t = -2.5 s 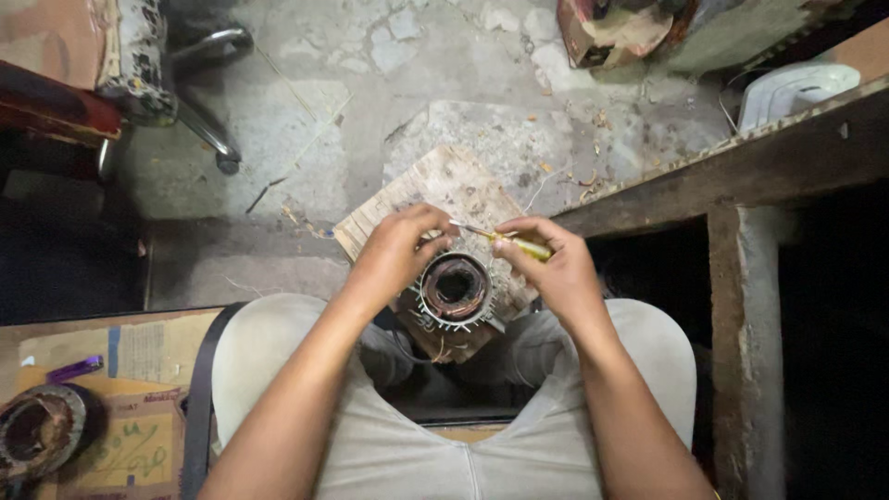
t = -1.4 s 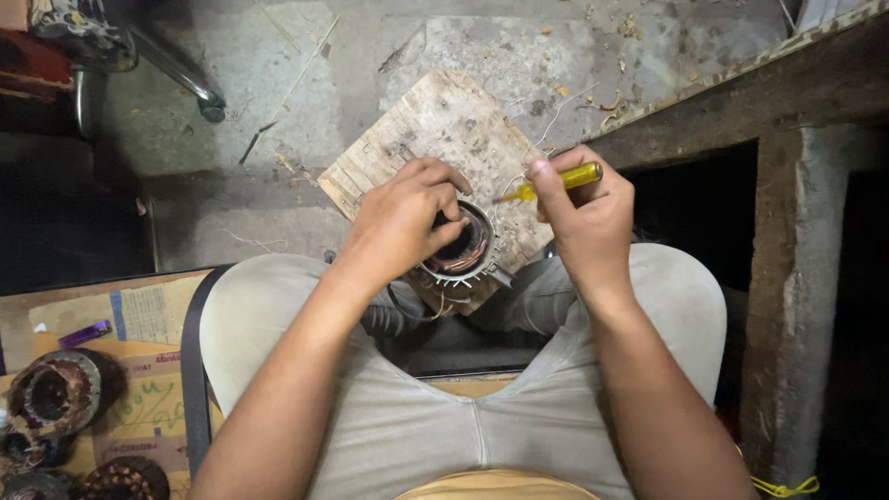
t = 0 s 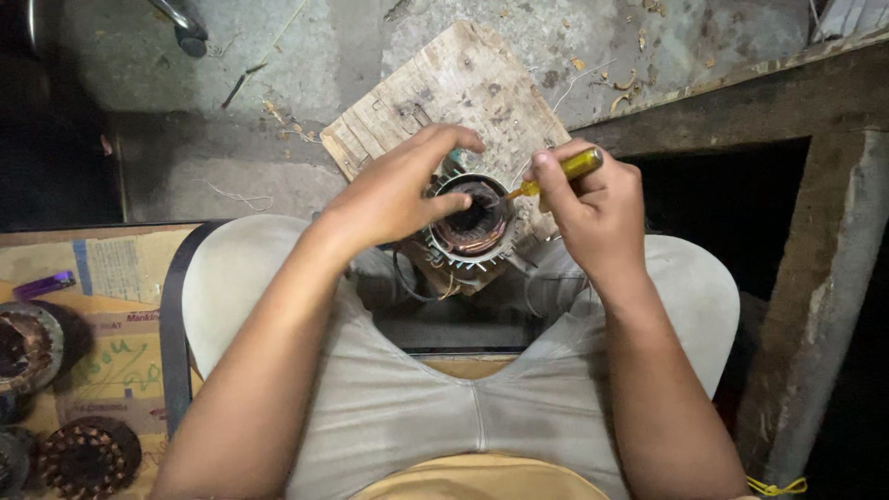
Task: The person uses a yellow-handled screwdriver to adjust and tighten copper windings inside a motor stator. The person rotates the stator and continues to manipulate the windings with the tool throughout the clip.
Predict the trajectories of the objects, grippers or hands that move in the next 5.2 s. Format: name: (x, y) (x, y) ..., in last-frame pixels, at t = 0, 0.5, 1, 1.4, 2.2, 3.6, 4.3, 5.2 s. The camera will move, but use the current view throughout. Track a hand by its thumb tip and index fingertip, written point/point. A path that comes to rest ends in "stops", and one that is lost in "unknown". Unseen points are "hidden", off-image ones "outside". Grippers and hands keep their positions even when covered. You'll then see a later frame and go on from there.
yellow-handled screwdriver: (545, 181) (507, 203) (547, 203) (509, 210) (517, 204) (558, 172) (557, 178) (516, 193)
left hand: (468, 205)/(478, 144) (457, 224)/(473, 140) (468, 227)/(472, 138) (471, 234)/(473, 139) (471, 234)/(470, 141) (469, 244)/(467, 239) (472, 194)/(458, 139) (473, 156)/(477, 123)
right hand: (538, 155)/(534, 173) (489, 202)/(495, 211) (533, 200)/(532, 201) (485, 211)/(505, 219) (497, 187)/(503, 205) (556, 139)/(542, 172) (567, 141)/(549, 176) (514, 173)/(512, 179)

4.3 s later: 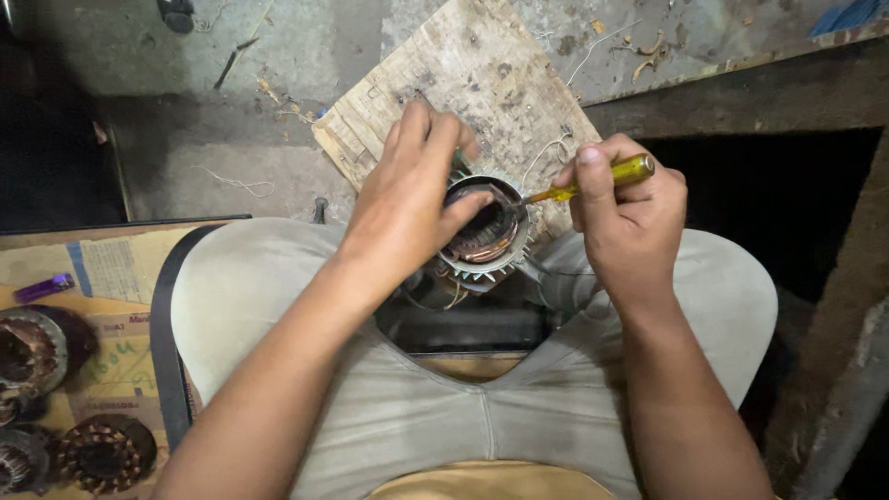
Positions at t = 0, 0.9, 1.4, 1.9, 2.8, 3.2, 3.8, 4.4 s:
yellow-handled screwdriver: (576, 187) (531, 205) (510, 202) (530, 195) (547, 184) stops
left hand: (481, 204)/(465, 145) (482, 164)/(485, 125) (468, 135)/(469, 116) (466, 195)/(465, 173) (474, 213)/(460, 208) (472, 238)/(458, 220) (473, 223)/(455, 213) (461, 168)/(443, 179)
right hand: (589, 147)/(567, 184) (528, 183)/(526, 189) (505, 189)/(520, 188) (519, 174)/(531, 183) (526, 163)/(545, 173) (523, 171)/(536, 175) (518, 175)/(537, 180) (517, 186)/(531, 183)

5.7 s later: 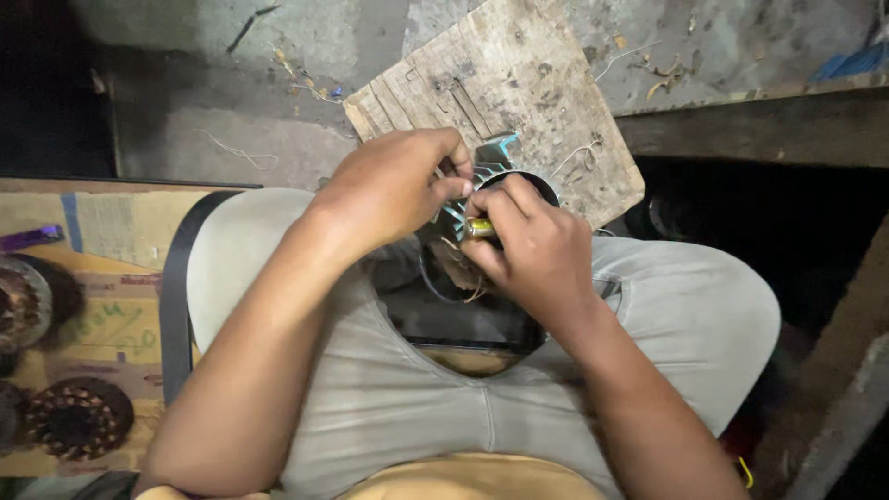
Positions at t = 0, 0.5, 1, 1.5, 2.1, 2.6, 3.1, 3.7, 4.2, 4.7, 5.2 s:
yellow-handled screwdriver: (486, 228) (483, 246) (649, 200) (538, 183) (515, 205) (556, 185) (544, 186) (564, 187) (572, 210) (515, 226) (511, 229)
motor stator with copper windings in finned housing: (508, 217) (502, 218) (500, 213) (494, 205) (492, 202) (503, 198) (502, 204) (505, 204) (501, 203) (494, 209) (489, 210)
left hand: (460, 186)/(457, 172) (459, 187)/(456, 173) (458, 229)/(461, 193) (451, 224)/(431, 216) (449, 222)/(429, 222) (456, 226)/(438, 225) (458, 221)/(440, 220) (452, 220)/(437, 221) (450, 198)/(431, 199) (437, 223)/(439, 195) (433, 222)/(435, 193)
right hand: (466, 238)/(479, 211) (462, 229)/(468, 217) (680, 165)/(641, 166) (546, 157)/(528, 174) (514, 178)/(513, 196) (546, 178)/(560, 181) (523, 170)/(535, 179) (541, 169)/(555, 176) (543, 214)/(532, 186) (501, 234)/(492, 214) (495, 238)/(489, 212)

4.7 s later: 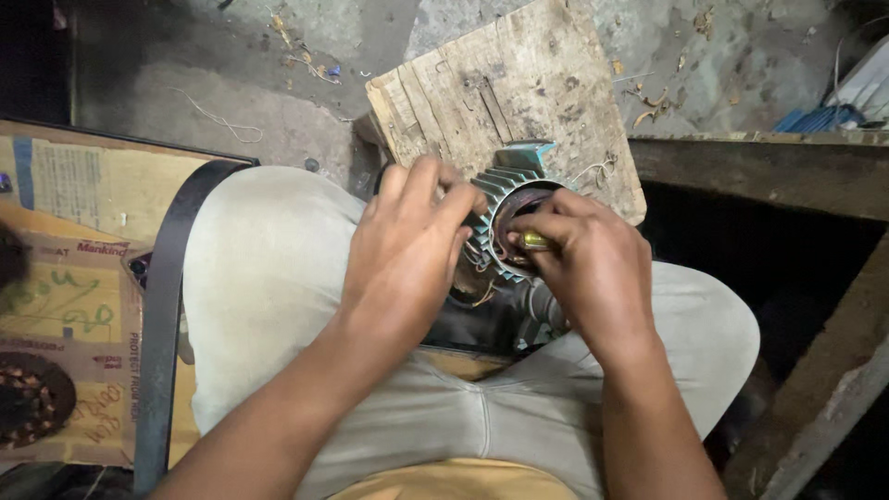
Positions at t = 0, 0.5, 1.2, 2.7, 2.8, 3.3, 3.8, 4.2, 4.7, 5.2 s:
yellow-handled screwdriver: (536, 242) (532, 245) (539, 248) (551, 266) (559, 268) (558, 264) (676, 252) (635, 232) (515, 252) (534, 253)
motor stator with copper windings in finned housing: (525, 225) (520, 226) (525, 223) (535, 228) (534, 233) (542, 233) (542, 232) (542, 232) (525, 233) (523, 234)
left hand: (467, 234)/(476, 207) (465, 234)/(473, 205) (471, 234)/(478, 205) (510, 223)/(547, 185) (503, 233)/(572, 170) (550, 236)/(575, 210) (603, 210)/(599, 184) (532, 178)/(530, 157) (528, 184)/(529, 164) (517, 200)/(517, 176)
right hand: (520, 248)/(514, 227) (513, 251)/(511, 225) (526, 244)/(527, 224) (533, 249)/(558, 256) (537, 235)/(559, 250) (535, 228)/(551, 244) (632, 222)/(624, 250) (614, 215)/(621, 205) (532, 246)/(524, 244) (508, 260)/(525, 237)

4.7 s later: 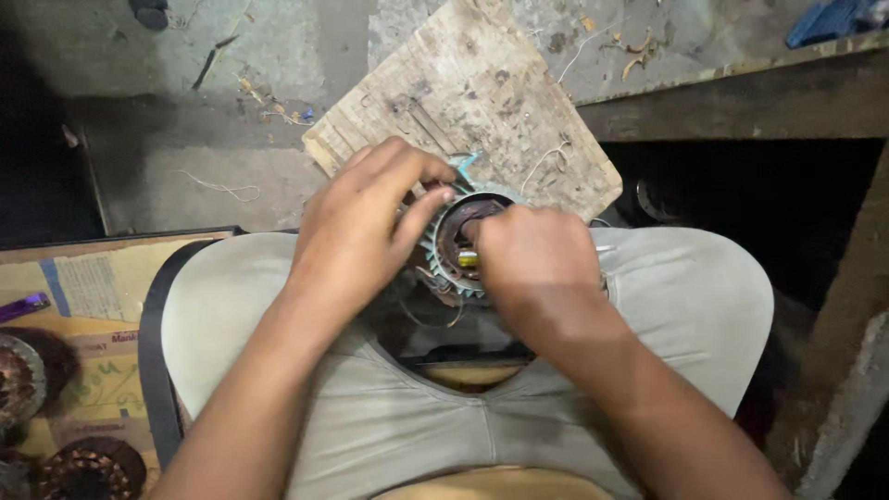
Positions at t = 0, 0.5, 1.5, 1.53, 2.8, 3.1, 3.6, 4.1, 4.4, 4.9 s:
yellow-handled screwdriver: (481, 257) (494, 255) (487, 264) (487, 263) (480, 258) (577, 199) (611, 167) (585, 193) (575, 192) (569, 197)
motor stator with copper windings in finned housing: (472, 239) (469, 241) (478, 235) (478, 234) (458, 248) (474, 245) (464, 272) (457, 301) (461, 308) (465, 300)
left hand: (446, 194)/(440, 175) (442, 212)/(434, 189) (455, 242)/(454, 235) (458, 243)/(456, 235) (486, 198)/(500, 179) (469, 252)/(479, 166) (441, 202)/(431, 180) (457, 281)/(461, 253) (461, 279)/(465, 264) (470, 269)/(459, 249)
right hand: (495, 247)/(489, 247) (470, 267)/(483, 241) (471, 260)/(487, 244) (472, 257)/(486, 242) (457, 255)/(473, 247) (530, 202)/(522, 203) (582, 154)/(564, 140) (564, 175)/(539, 174) (550, 180)/(531, 180) (543, 184)/(524, 184)

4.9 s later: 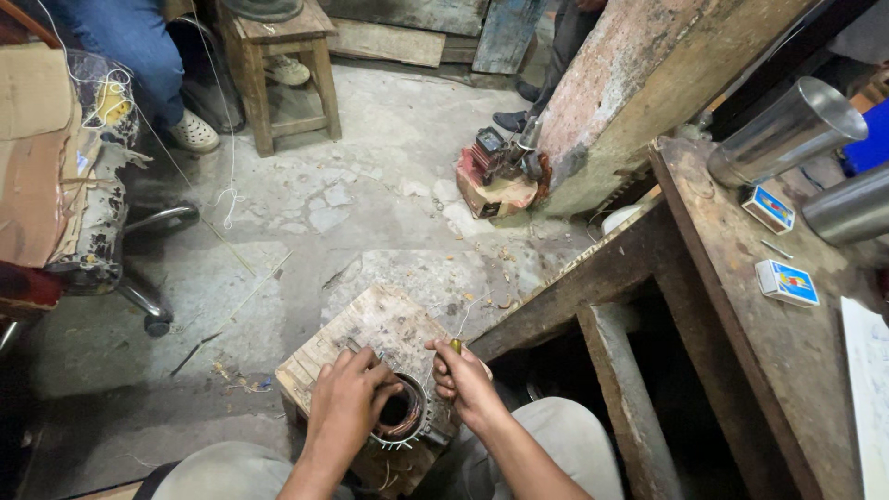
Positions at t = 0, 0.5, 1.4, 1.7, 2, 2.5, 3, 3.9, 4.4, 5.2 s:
yellow-handled screwdriver: (456, 350) (454, 349) (453, 348) (454, 347) (454, 348) (456, 348) (480, 368) (433, 367) stops
right hand: (438, 344)/(429, 348) (437, 343)/(428, 346) (437, 342)/(426, 346) (436, 342)/(426, 345) (437, 343)/(427, 346) (440, 344)/(430, 346) (488, 333)/(458, 341) (411, 364)/(414, 357) stops

